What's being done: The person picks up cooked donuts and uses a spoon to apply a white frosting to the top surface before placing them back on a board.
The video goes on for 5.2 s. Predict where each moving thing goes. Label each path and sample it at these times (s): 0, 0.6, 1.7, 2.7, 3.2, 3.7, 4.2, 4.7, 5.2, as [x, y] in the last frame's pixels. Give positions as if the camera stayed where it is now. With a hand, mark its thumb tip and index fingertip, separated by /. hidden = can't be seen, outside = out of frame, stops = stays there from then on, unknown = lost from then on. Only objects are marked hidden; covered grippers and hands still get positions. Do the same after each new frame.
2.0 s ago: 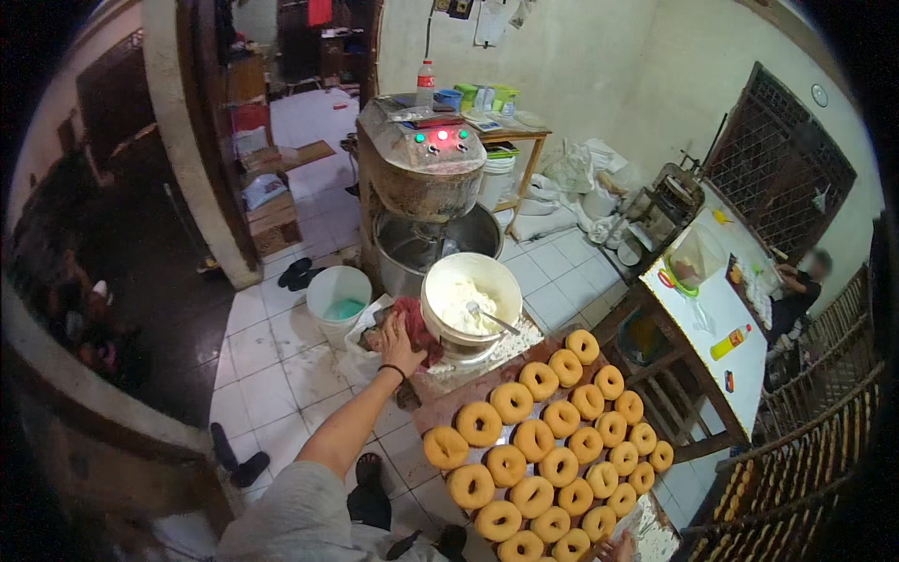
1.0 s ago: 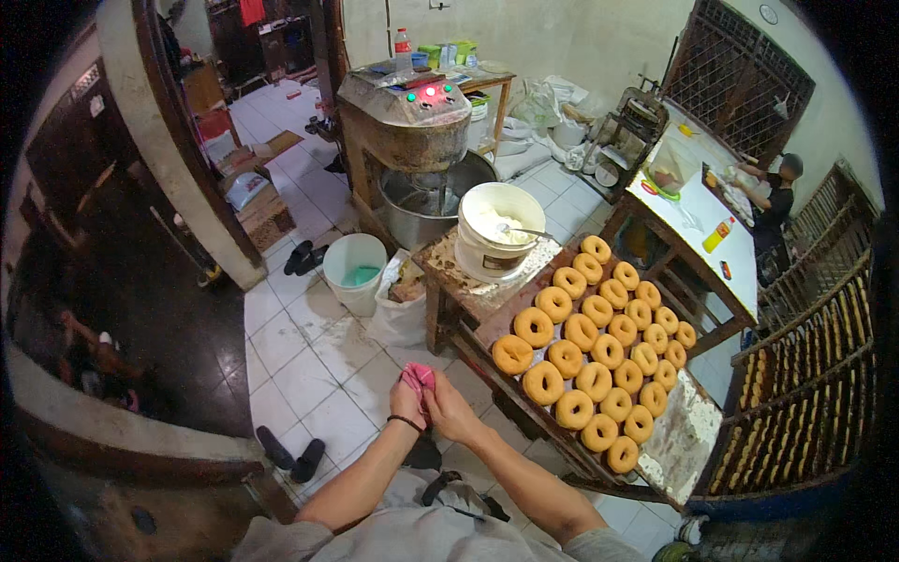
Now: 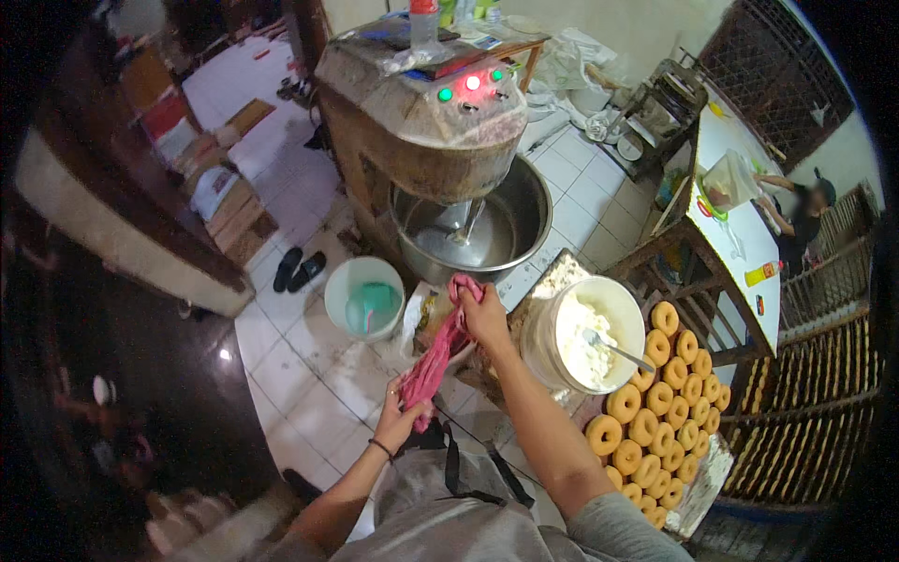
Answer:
pink cloth: [438, 351] hidden [438, 265] stops
metal spoon: [615, 350] [615, 350] [615, 350] [604, 332] [595, 336] [560, 362] [605, 304] [615, 361] [598, 340]
ring donut: [604, 434] [604, 434] [604, 434] [548, 418] [516, 334] [525, 286] [597, 303] [578, 297] [582, 320]
left hand: [428, 402]/[414, 377] [603, 252]/[596, 239] [625, 508]/[631, 501] [552, 414]/[555, 397] [492, 299]/[526, 312] [497, 251]/[532, 265] [580, 262]/[607, 287] [575, 259]/[598, 288] [576, 281]/[598, 308]
right hand: [464, 290]/[480, 288] [532, 310]/[533, 304] outside [629, 363]/[631, 350] [619, 354]/[614, 345] [584, 370]/[575, 369] [622, 342]/[624, 322] [639, 380]/[635, 370] [630, 359]/[628, 348]

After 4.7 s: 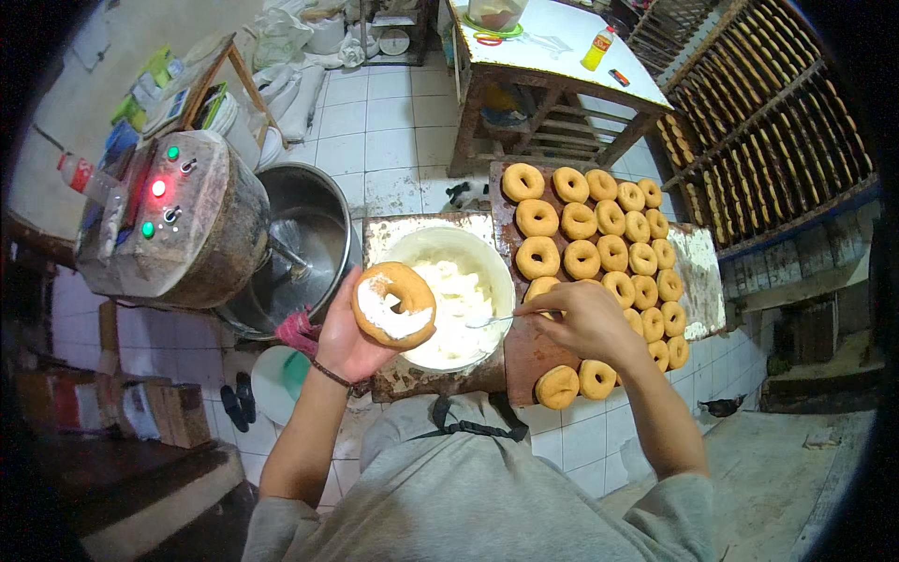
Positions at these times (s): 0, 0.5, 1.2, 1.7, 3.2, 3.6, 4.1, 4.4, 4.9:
metal spoon: [494, 320] [450, 330] [473, 314] [470, 337] [510, 300] [531, 340] [628, 363] [642, 368] [681, 368]
ring donut: [393, 305] [416, 321] [427, 347] [424, 345] [442, 336] [460, 317] [536, 347] stops
left hand: [360, 268]/[410, 268] [382, 286]/[431, 285] [413, 292]/[453, 303] [407, 297]/[449, 303] [410, 288]/[454, 288] [418, 287]/[465, 282] [507, 338]/[529, 331] [508, 353]/[493, 337] [594, 342]/[579, 324]
right hand: [534, 323]/[523, 313] [501, 323]/[490, 312] [524, 302]/[516, 287] [519, 335]/[513, 322] [530, 323]/[528, 309] [553, 361]/[554, 348] [632, 385]/[630, 378] [637, 386]/[633, 379] [671, 381]/[666, 375]

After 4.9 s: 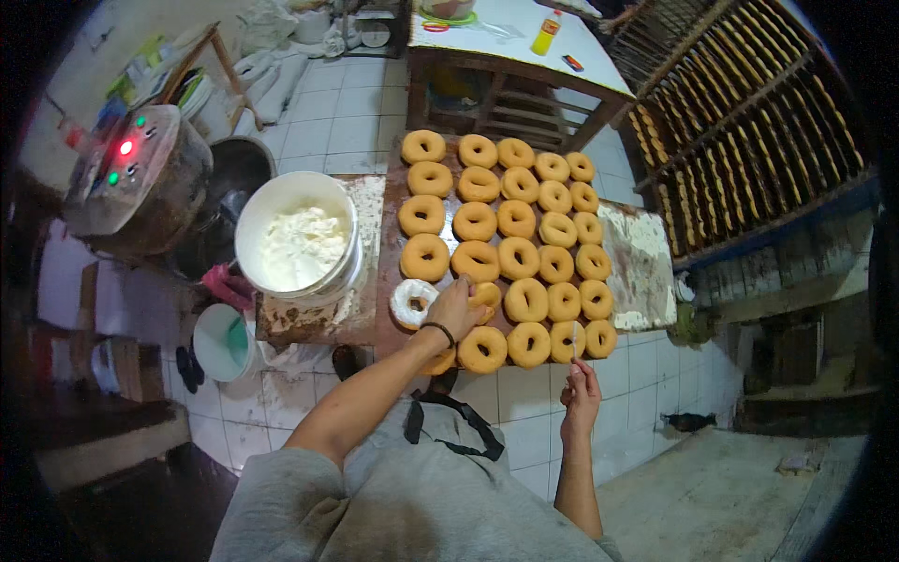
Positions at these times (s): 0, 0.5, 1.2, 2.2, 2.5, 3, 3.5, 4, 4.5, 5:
metal spoon: [576, 346] [307, 258] [235, 293] [245, 280] [256, 259] [274, 259] [262, 254] [289, 254] [343, 237] [351, 232]
ring donut: [482, 299] [289, 347] [216, 279] [218, 299] [222, 301] [228, 305] [226, 290] [220, 269] [274, 305] [489, 307]
left hand: [484, 311]/[469, 290] [274, 324]/[316, 323] [208, 270]/[236, 254] [214, 269]/[244, 268] [220, 269]/[247, 272] [228, 268]/[259, 277] [220, 259]/[249, 258] [204, 254]/[228, 237] [250, 291]/[278, 275] [453, 273]/[474, 284]
right hand: [575, 367]/[572, 360] [336, 258]/[338, 257] [267, 297]/[264, 290] [283, 273]/[278, 262] [288, 272]/[286, 261] [298, 269]/[305, 269] [286, 269]/[293, 270] [309, 279]/[311, 281] [385, 242]/[391, 234] [609, 362]/[605, 355]

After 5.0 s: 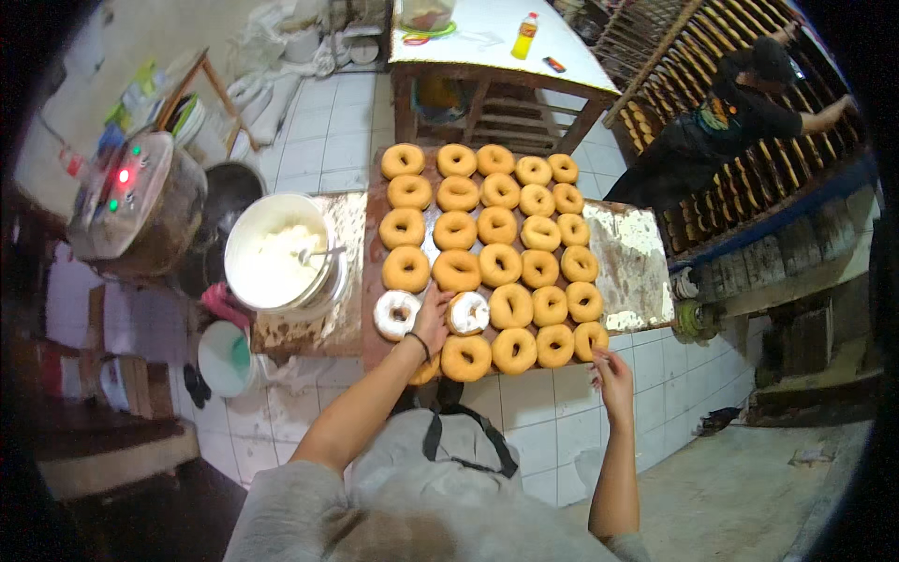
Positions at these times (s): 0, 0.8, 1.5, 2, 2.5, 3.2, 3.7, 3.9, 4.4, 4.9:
left hand: [429, 282]/[453, 291] [595, 319]/[585, 312] [640, 289]/[634, 278] [642, 265]/[632, 261] [640, 272]/[631, 271] [612, 202]/[607, 212] [568, 149]/[561, 151] [537, 140]/[531, 142] [477, 118]/[473, 120] [441, 80]/[438, 82]
right hand: [596, 360]/[592, 353] [652, 473]/[649, 477] [709, 371]/[706, 375] [688, 248]/[684, 250] [624, 197]/[620, 198] [557, 128]/[553, 131] [490, 3]/[482, 4] outside outside [446, 4]/[439, 3]

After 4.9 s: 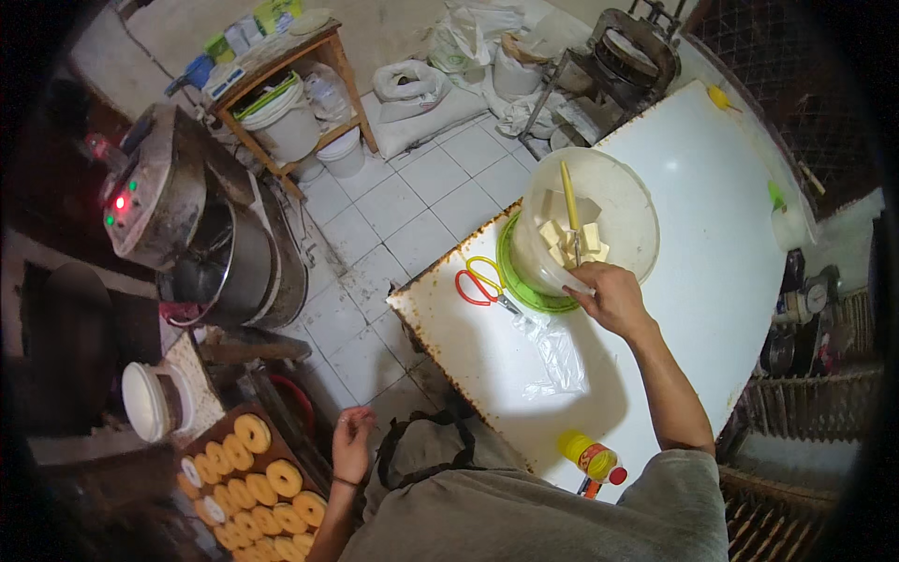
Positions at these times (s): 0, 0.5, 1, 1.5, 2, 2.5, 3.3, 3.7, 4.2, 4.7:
clear plastic tub with yellow blocks: [583, 225] [529, 287] [506, 301] stops
red and yellow scissors: [486, 287] [486, 287] [431, 358] [390, 331] [322, 314] [319, 290] [271, 237] [273, 205] [285, 153] [274, 112]
small clear plastic wrapper: [552, 358] hidden hidden hidden hidden [658, 277] [492, 428] stops
left hand: [370, 417]/[371, 412] [441, 367]/[441, 320] [420, 344]/[437, 332] [379, 332]/[382, 323] [318, 339]/[320, 337] [318, 318]/[319, 313] [275, 256]/[278, 256] [270, 223]/[282, 226] [279, 165]/[281, 166] [223, 121]/[216, 118]
right hand: [575, 295]/[572, 276] [530, 384]/[512, 362] [544, 294]/[544, 277] [539, 294]/[536, 273] [595, 371]/[604, 360] [664, 309]/[680, 302] [506, 360]/[529, 328] [301, 194]/[304, 188] [289, 140]/[286, 134] [286, 97]/[292, 105]

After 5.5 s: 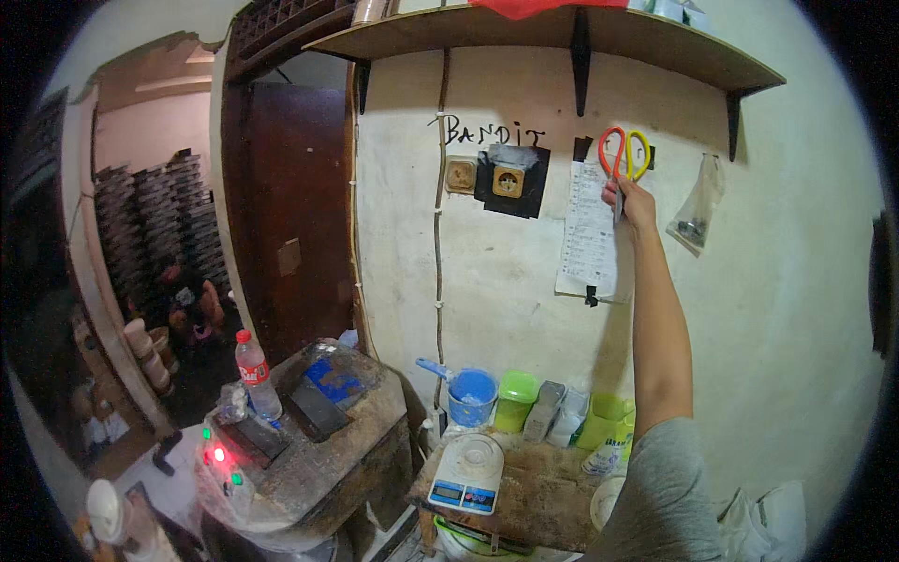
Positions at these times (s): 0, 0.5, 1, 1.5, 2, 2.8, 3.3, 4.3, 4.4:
clear plastic bag with red print: hidden [201, 510] [201, 510] [212, 508] [168, 470] hidden outside outside outside
left hand: outside outside [238, 528]/[227, 527] [230, 528]/[230, 531] [182, 483]/[186, 488] outside outside outside outside

